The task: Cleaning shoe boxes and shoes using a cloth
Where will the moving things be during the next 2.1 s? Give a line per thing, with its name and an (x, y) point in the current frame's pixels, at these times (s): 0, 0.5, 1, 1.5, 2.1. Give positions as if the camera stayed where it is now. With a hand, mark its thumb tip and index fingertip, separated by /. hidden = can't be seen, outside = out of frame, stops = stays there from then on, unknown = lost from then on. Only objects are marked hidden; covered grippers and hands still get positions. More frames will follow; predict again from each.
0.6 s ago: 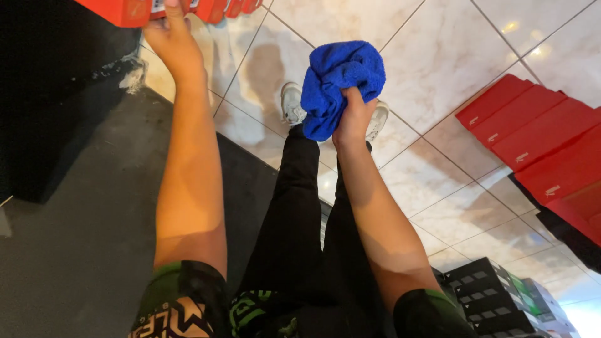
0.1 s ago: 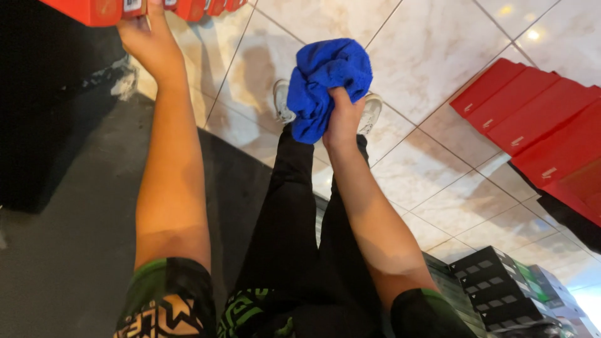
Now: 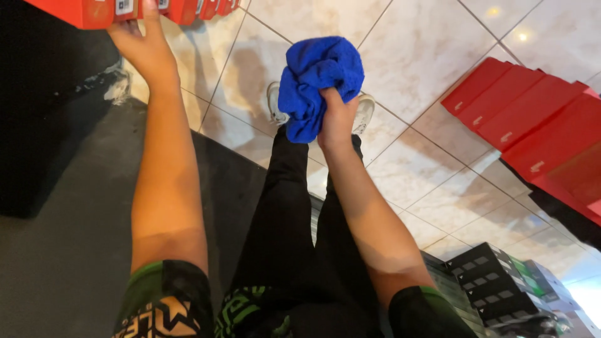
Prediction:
blue cleaning cloth: (319, 82) (426, 214) outside outside outside
left hand: (151, 5)/outside (400, 256)/(414, 190) outside outside outside
right hand: (327, 90)/(327, 76) (402, 221)/(440, 197) outside outside outside

